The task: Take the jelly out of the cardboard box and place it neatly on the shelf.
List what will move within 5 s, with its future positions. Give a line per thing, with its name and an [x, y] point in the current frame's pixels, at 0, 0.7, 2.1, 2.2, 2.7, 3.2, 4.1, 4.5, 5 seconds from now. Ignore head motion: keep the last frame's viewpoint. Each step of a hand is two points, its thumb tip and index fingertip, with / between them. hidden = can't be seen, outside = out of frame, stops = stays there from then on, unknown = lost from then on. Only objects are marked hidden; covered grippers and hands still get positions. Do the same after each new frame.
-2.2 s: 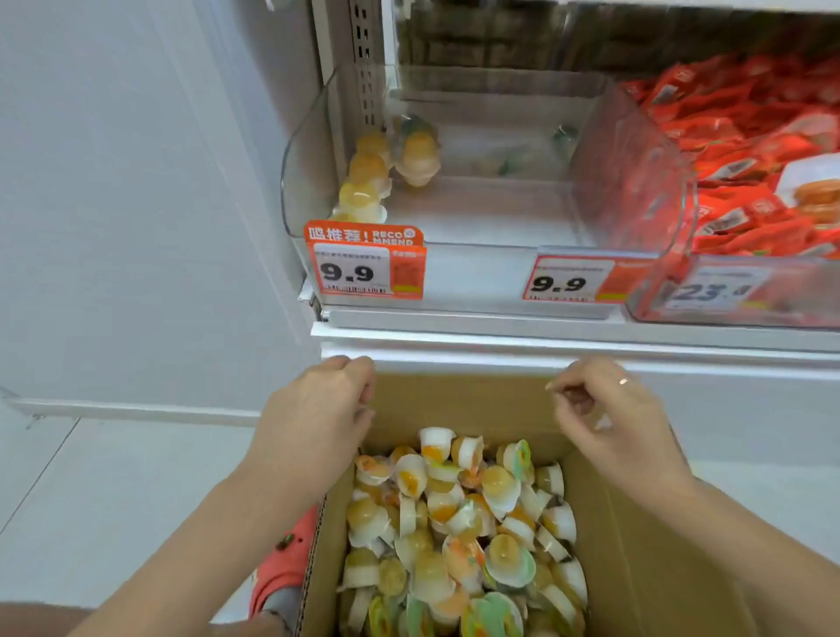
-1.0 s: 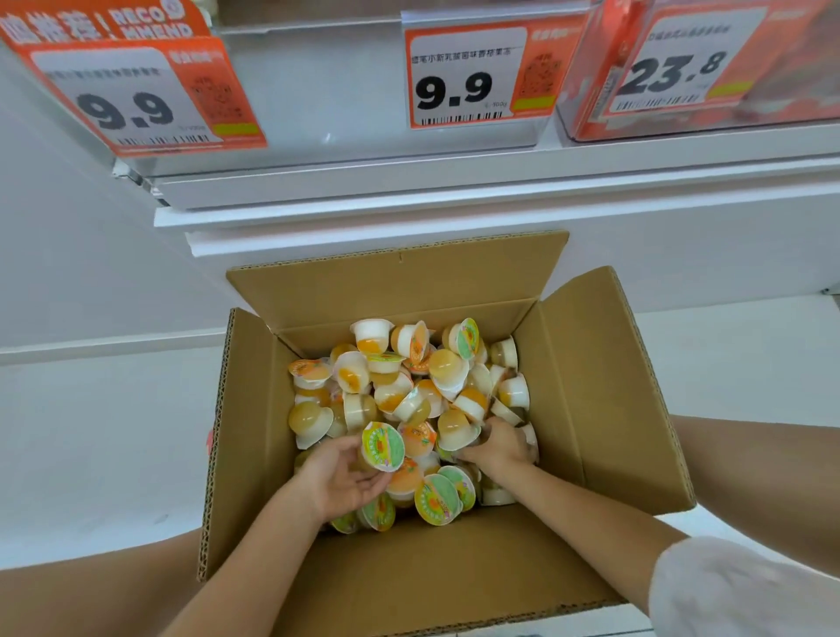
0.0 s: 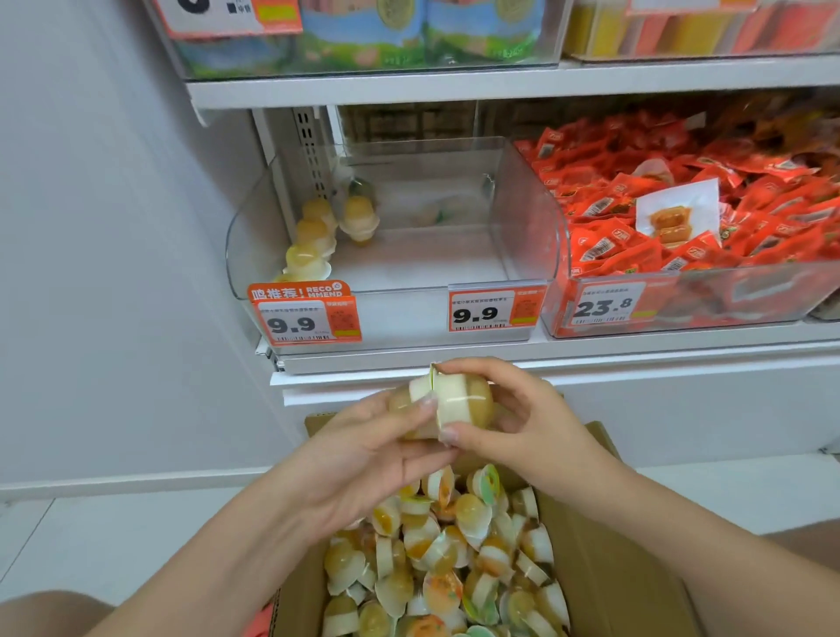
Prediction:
yellow jelly cup with green lid: [412, 407] [372, 227] hidden hidden [354, 275] stops
yellow jelly cup with green lid: [465, 401] [396, 198] [444, 244] hidden hidden hidden hidden hidden hidden
yellow jelly cup with green lid: [358, 214] [358, 214] [353, 236] [352, 237] [353, 221] [351, 221] [351, 219] [360, 215] [360, 215]
yellow jelly cup with green lid: [360, 232] [360, 232] [351, 258] [349, 258] hidden hidden hidden hidden [328, 223]
left hand: [438, 393]/[458, 396] [299, 332]/[282, 327] [310, 332]/[273, 308] [310, 332]/[273, 307] [312, 329]/[275, 305] [314, 328]/[277, 303] stops
right hand: [439, 435]/[434, 374] [356, 227]/[386, 183] [345, 265]/[363, 228] [345, 264]/[363, 228] [340, 240]/[359, 217] [343, 247]/[359, 205] [329, 238]/[360, 230] [345, 238]/[366, 232] [346, 236]/[369, 215]

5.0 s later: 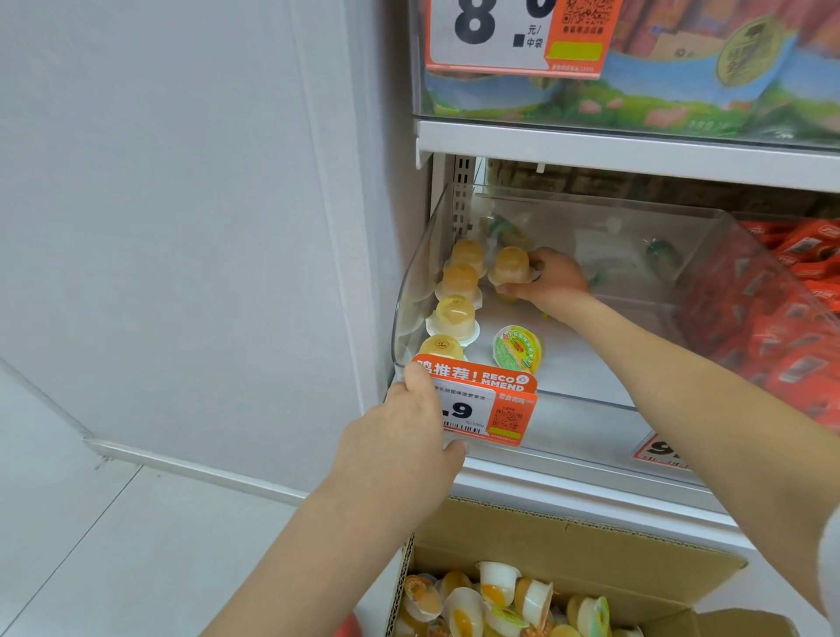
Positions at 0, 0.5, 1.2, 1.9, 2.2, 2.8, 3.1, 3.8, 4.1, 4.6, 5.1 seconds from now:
yellow jelly cup with green lid: [517, 351] [517, 351] [517, 351] [517, 351] [517, 351] [517, 351] [517, 351] [562, 380] [564, 388] stops
yellow jelly cup with green lid: hidden hidden [553, 328] [491, 326] [517, 332] [465, 309] [448, 292] [437, 306] [476, 316] [485, 318] [530, 263]
yellow jelly cup with green lid: [511, 265] [517, 273] [542, 316] [574, 371] [591, 267] [489, 271] [474, 260] [470, 276] [509, 290] [524, 292] [539, 242]
yellow jelly cup with green lid: [508, 289] [521, 297] [521, 297] [521, 297] [521, 297] [521, 297] [511, 294] [540, 329] stops
left hand: [469, 422]/[435, 370] [468, 425]/[434, 375] [537, 339]/[518, 335] [458, 306]/[502, 304] [491, 296]/[514, 302] [508, 308]/[466, 261] [497, 322]/[443, 247] [487, 329]/[438, 256] [520, 349]/[477, 266] [535, 353]/[484, 246] [460, 332]/[458, 296]
right hand: [493, 287]/[520, 265] [521, 307]/[550, 267] [519, 369]/[535, 294] [558, 375]/[553, 346] [579, 261]/[595, 257] [564, 248]/[566, 216] [518, 321]/[504, 280] [557, 368]/[532, 363] [519, 282]/[490, 251] [483, 335]/[472, 306] [519, 276]/[539, 235]

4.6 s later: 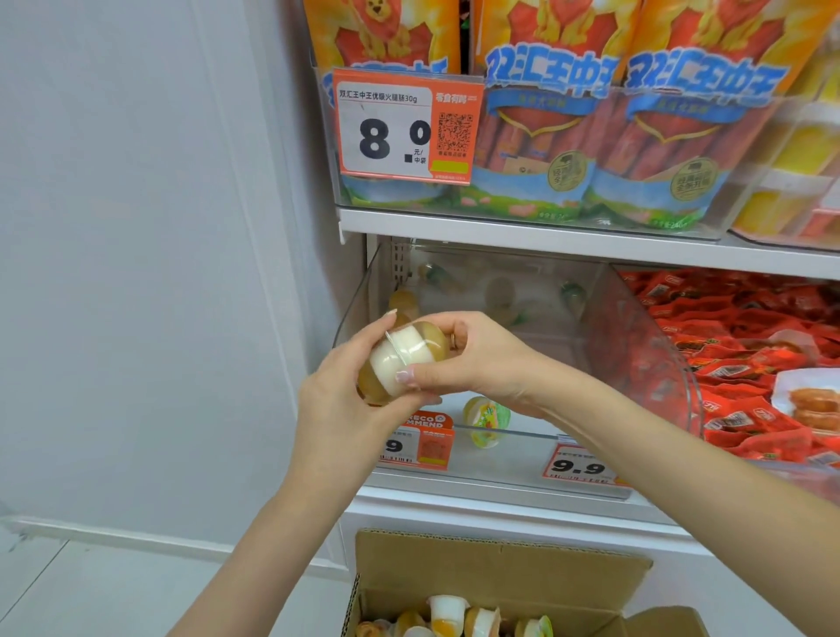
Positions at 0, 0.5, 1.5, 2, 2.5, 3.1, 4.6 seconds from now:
yellow jelly cup with green lid: [486, 419] [486, 419] [486, 419] [486, 419] [486, 419] [486, 419] [557, 505]
yellow jelly cup with green lid: [383, 373] [453, 313] [439, 330] [438, 328] [441, 329] [447, 333] [447, 333]
yellow jelly cup with green lid: [419, 348] [460, 294] [444, 311] stops
yellow jelly cup with green lid: [440, 374] [440, 374] [440, 374] [440, 374] [440, 374] [441, 387] [707, 520]
left hand: [442, 394]/[397, 307] [384, 379]/[382, 347] [384, 377]/[386, 354] [384, 378]/[387, 355] [384, 376]/[392, 356] [392, 384]/[397, 357] [642, 502]/[616, 489]
right hand: [400, 381]/[393, 356] [446, 321]/[463, 285] [428, 330]/[451, 293] [427, 327]/[448, 296] [430, 327]/[452, 296] [447, 428]/[434, 357] [576, 489]/[564, 403]

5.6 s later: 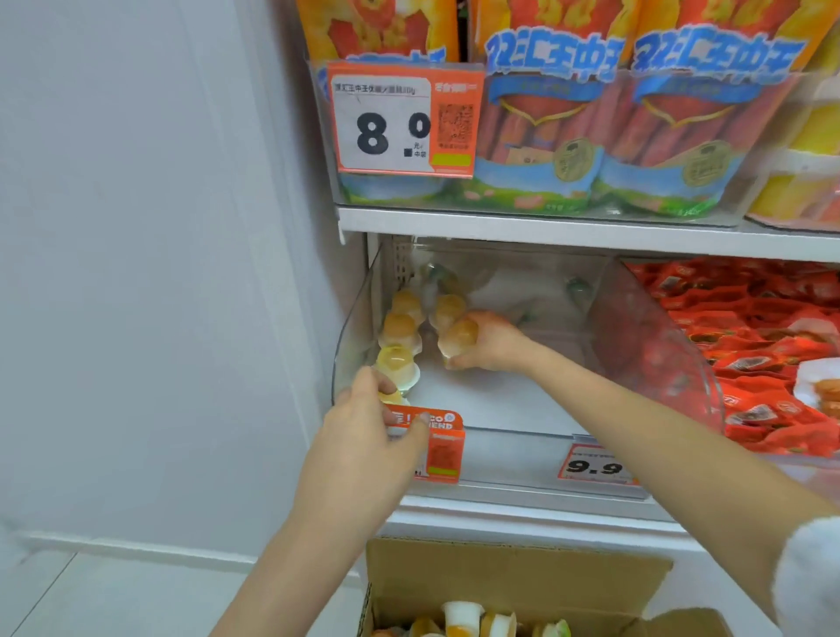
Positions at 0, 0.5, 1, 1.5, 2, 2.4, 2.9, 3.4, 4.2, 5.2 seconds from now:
yellow jelly cup with green lid: [455, 360] [441, 361] [438, 357] [439, 356] [441, 357] stops
yellow jelly cup with green lid: hidden hidden hidden hidden hidden hidden outside outside outside [559, 610]
yellow jelly cup with green lid: hidden hidden hidden hidden hidden hidden outside outside outside [627, 596]
left hand: [421, 405]/[398, 384] [425, 399]/[401, 374] [427, 398]/[403, 373] [427, 399]/[402, 372] [429, 401]/[403, 377] [425, 405]/[405, 380] outside outside outside outside/[592, 542]
right hand: [443, 367]/[447, 348] [431, 370]/[453, 327] [432, 357]/[447, 333] [430, 355]/[447, 327] [432, 355]/[450, 320] [449, 327]/[472, 302] outside outside outside [613, 612]/[554, 515]

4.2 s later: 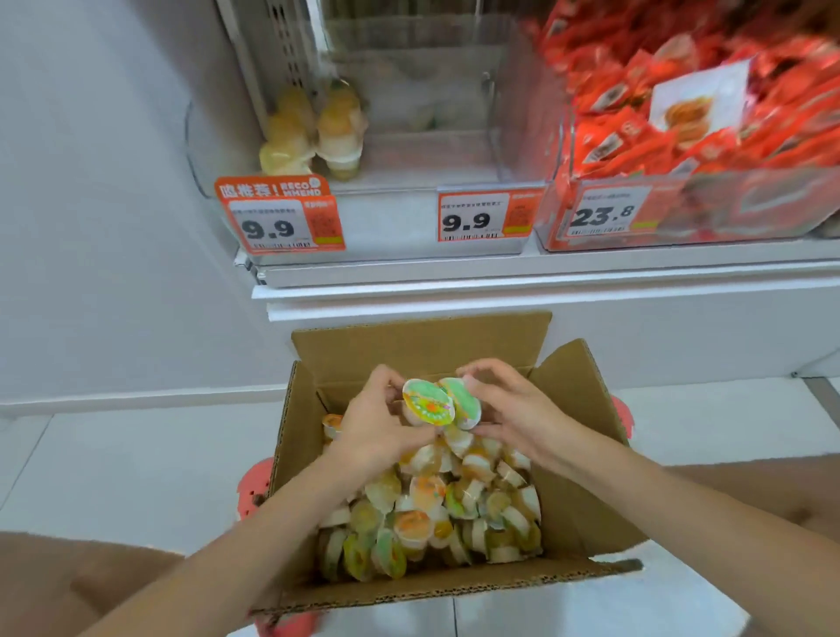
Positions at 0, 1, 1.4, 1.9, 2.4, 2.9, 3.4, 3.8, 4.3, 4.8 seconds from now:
yellow jelly cup with green lid: [427, 403] [383, 276] [378, 278] [352, 101] [337, 195] hidden hidden hidden [338, 193] [338, 193]
yellow jelly cup with green lid: [461, 402] [421, 240] [422, 243] [376, 55] [335, 168] [338, 168] [334, 162] stops
yellow jelly cup with green lid: [469, 398] [469, 398] [469, 398] [469, 398] [469, 398] [469, 398] [469, 398] [469, 398] [472, 393] [484, 414]
left hand: [444, 431]/[410, 399] [445, 307]/[414, 227] [435, 303]/[410, 234] [253, 186]/[236, 186] [255, 212]/[242, 212] [255, 213]/[245, 212] [265, 235]/[258, 236] [393, 405]/[396, 398] [445, 443]/[426, 463] [440, 485]/[413, 473]
right hand: [463, 380]/[458, 376] [415, 259]/[393, 223] [398, 282]/[384, 262] [344, 112]/[365, 78] [328, 202]/[330, 171] [328, 201]/[333, 144] [379, 135]/[390, 110] [475, 403]/[469, 382] [450, 390]/[481, 392] [477, 402]/[484, 410]

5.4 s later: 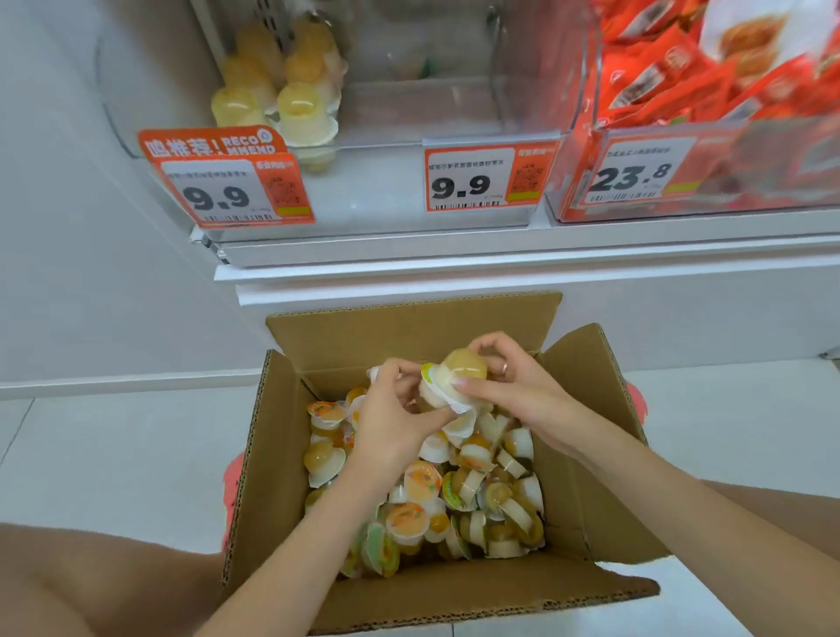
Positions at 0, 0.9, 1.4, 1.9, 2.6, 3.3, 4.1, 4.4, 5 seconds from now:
yellow jelly cup with green lid: [434, 391] [390, 187] [291, 119] hidden hidden [322, 180] stops
yellow jelly cup with green lid: [459, 373] [450, 148] [323, 102] [321, 174] [317, 172] [315, 142] stops
orange jelly cup with orange lid: [419, 386] [419, 386] [419, 386] [419, 386] [419, 386] [419, 386] [423, 389] [434, 398] [481, 336]
left hand: [462, 409]/[431, 380] [441, 208]/[399, 104] [132, 81]/[121, 108] [138, 76]/[138, 110] [150, 87]/[144, 116] [363, 423]/[359, 414] [355, 497]/[365, 452] [369, 410]/[367, 414] [372, 421]/[370, 431]
right hand: [453, 377]/[462, 356] [387, 180]/[426, 137] [315, 132]/[271, 78] [298, 174]/[261, 158] [303, 182]/[259, 144] [472, 405]/[456, 386] [407, 403]/[431, 374] [428, 397]/[447, 396] [470, 312]/[458, 336]

